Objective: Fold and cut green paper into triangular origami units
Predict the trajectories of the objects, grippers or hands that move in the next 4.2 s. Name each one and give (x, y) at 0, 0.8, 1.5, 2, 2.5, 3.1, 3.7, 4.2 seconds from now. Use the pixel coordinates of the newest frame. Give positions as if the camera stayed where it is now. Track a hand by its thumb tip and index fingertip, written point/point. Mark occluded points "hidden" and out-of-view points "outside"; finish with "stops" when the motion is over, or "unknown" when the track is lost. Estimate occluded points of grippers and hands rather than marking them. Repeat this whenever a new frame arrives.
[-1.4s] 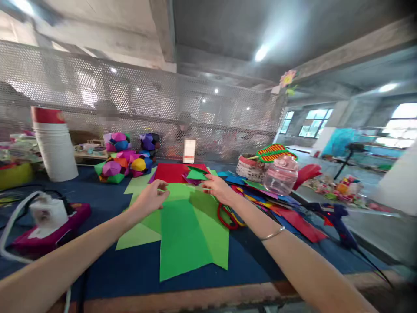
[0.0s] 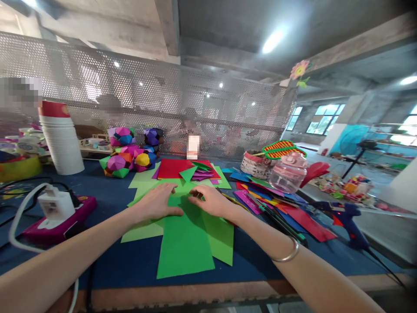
green paper sheet: (184, 233) (192, 229) (193, 232) (186, 233) (179, 201) (188, 179) (179, 191) (182, 207)
left hand: (183, 212)/(177, 189) (180, 213)/(176, 199) (180, 212)/(183, 194) (178, 201)/(179, 191) unknown
right hand: (188, 200)/(190, 196) (186, 204)/(188, 193) (178, 218)/(178, 192) (182, 218)/(188, 198) (200, 182)/(200, 181) (212, 174)/(211, 175) (205, 198)/(191, 194) (198, 231)/(195, 224)

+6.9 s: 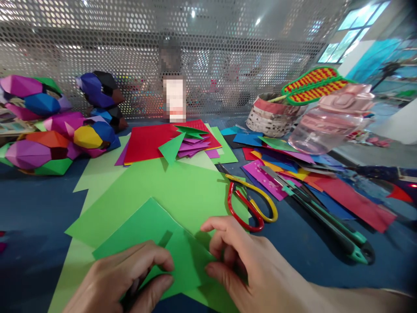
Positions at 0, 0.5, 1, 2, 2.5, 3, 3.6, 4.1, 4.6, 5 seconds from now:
green paper sheet: (158, 243) (160, 243) (158, 240) (164, 230) (164, 232) (165, 232) (167, 230) (172, 228) (172, 227) (152, 215)
right hand: (219, 265)/(200, 234) (216, 257)/(196, 228) (210, 251)/(193, 227) (215, 250)/(195, 232) (213, 252)/(197, 236) (213, 254)/(195, 237) (217, 257)/(199, 260) (217, 261)/(203, 238) (212, 275)/(218, 254) (195, 241)/(198, 225)

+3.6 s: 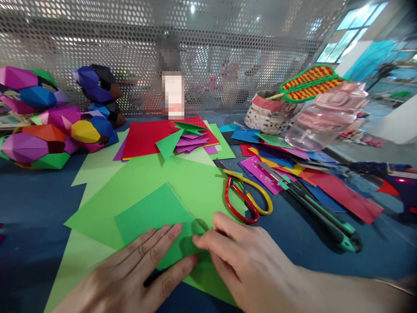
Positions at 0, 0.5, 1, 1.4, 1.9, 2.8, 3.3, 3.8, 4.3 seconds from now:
green paper sheet: (166, 222) (170, 220) (171, 219) (151, 206) (59, 202) outside (15, 212) stops
left hand: outside/(192, 260) outside/(190, 262) outside/(189, 254) (157, 271)/(177, 232) (113, 241)/(138, 238) (119, 228)/(126, 213) (120, 233)/(125, 217) (130, 239)/(118, 228) (128, 234)/(117, 219)
right hand: (214, 247)/(196, 250) (214, 250)/(201, 229) (209, 264)/(215, 244) (193, 232)/(196, 217) (166, 223)/(172, 226) (160, 265)/(163, 242) (171, 233)/(173, 246) (158, 265)/(176, 264) (169, 249)/(175, 260)

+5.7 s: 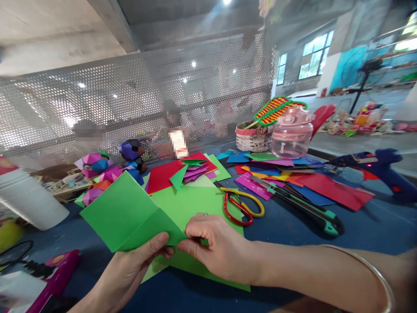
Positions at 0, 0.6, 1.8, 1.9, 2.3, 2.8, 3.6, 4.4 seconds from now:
green paper sheet: (129, 217) (132, 219) (138, 211) (140, 211) (142, 211) (151, 214) (174, 230) (182, 236)
left hand: (167, 236)/(164, 235) (173, 242)/(171, 233) (156, 228)/(147, 221) (156, 228)/(148, 223) (158, 228)/(149, 224) (165, 230)/(165, 223) (145, 227)/(136, 257) (183, 254)/(198, 249)
right hand: (175, 247)/(204, 249) (177, 245)/(203, 250) (177, 240)/(191, 247) (178, 239)/(195, 246) (180, 239)/(194, 243) (181, 227)/(204, 238) (201, 227)/(216, 230) (202, 232)/(207, 232)

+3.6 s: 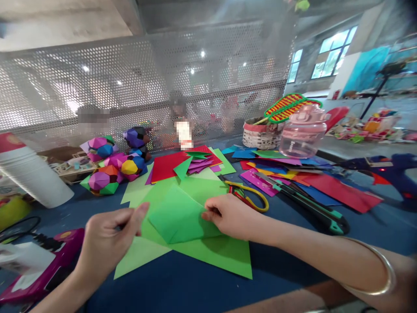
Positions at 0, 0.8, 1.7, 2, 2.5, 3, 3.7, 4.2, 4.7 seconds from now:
green paper sheet: (179, 217) (186, 223) (199, 232) (199, 232) (195, 230) (182, 234) (190, 233) (185, 236) (180, 238)
red and yellow scissors: (244, 194) (244, 194) (244, 194) (240, 197) (241, 203) (202, 221) (248, 206) (204, 227) (213, 223)
left hand: (152, 211)/(143, 239) (188, 240)/(202, 236) (187, 240)/(202, 234) (188, 241)/(202, 237) (187, 247)/(200, 235) (187, 252)/(198, 215) (188, 249)/(195, 203) unknown
right hand: (205, 217)/(220, 220) (206, 222)/(211, 222) (255, 232)/(241, 244) (245, 201)/(233, 190) (216, 201)/(223, 199) (180, 224)/(183, 215) (227, 210)/(226, 203) (166, 225)/(181, 215) (185, 223)/(189, 216)

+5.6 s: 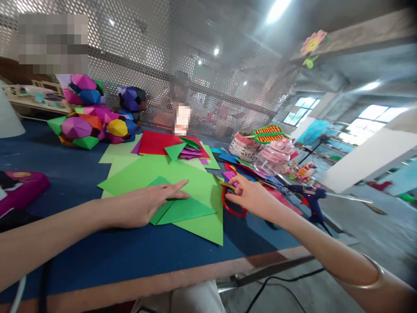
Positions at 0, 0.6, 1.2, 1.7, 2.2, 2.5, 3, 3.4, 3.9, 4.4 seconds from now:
green paper sheet: (179, 207) (171, 189) (163, 153) (146, 141) (144, 138) (152, 138) (177, 171) (179, 178) (182, 180) (183, 177)
left hand: (164, 205)/(191, 181) (163, 183)/(177, 170) (160, 167)/(156, 165) (138, 157)/(135, 150) (137, 155)/(133, 150) (144, 156)/(140, 154) (169, 178)/(166, 182) (170, 183)/(166, 190) (170, 186)/(169, 192) (165, 184)/(168, 188)
right hand: (229, 193)/(230, 187) (178, 205)/(182, 190) (172, 188)/(178, 190) (181, 186)/(189, 192) (186, 181)/(189, 185) (185, 184)/(188, 186) (186, 180)/(199, 187) (190, 182)/(184, 183) (190, 188)/(181, 188) (193, 180)/(186, 180)

